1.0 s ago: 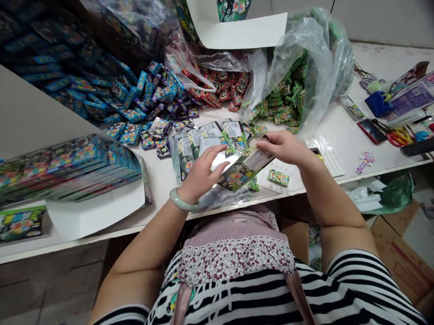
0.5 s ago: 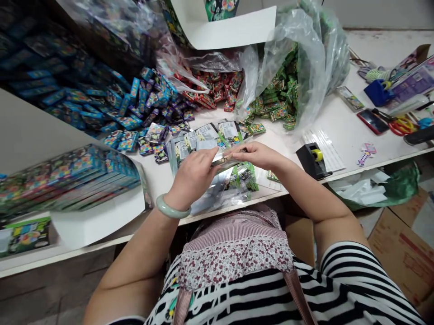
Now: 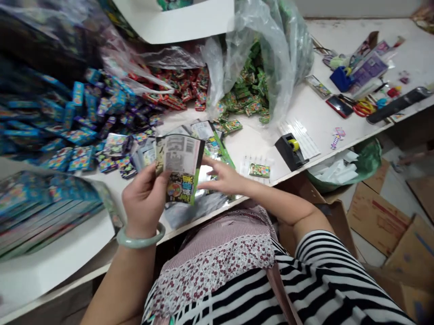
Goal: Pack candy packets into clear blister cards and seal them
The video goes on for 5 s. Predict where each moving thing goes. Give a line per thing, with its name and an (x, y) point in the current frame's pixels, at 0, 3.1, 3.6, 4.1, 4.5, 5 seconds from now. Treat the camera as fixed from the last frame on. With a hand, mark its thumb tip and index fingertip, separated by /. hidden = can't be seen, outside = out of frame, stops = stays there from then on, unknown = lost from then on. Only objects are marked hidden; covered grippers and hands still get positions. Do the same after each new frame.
green and black printed blister card: (180, 168) (209, 209) (201, 208) (208, 205) (207, 208) (200, 210)
right hand: (196, 182)/(195, 159) (204, 184)/(207, 187) (254, 156)/(250, 153) (273, 159)/(272, 160) (208, 175)/(213, 177) (191, 181)/(196, 182)

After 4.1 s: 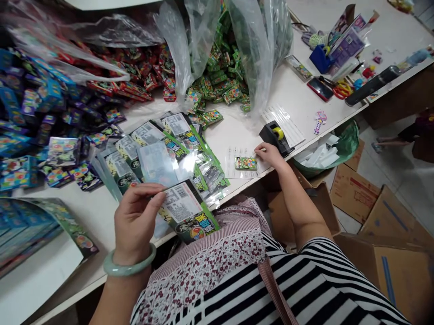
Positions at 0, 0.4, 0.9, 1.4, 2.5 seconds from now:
green and black printed blister card: (188, 212) (184, 218) (177, 221) (183, 219) (150, 181)
left hand: (163, 194)/(156, 194) (170, 192)/(167, 195) (161, 196)/(160, 197) (170, 198)/(163, 189) (142, 195)/(114, 185)
right hand: (256, 151)/(256, 152) (179, 182)/(186, 183) (161, 189)/(169, 190) (166, 192)/(163, 188) (231, 145)/(226, 135)

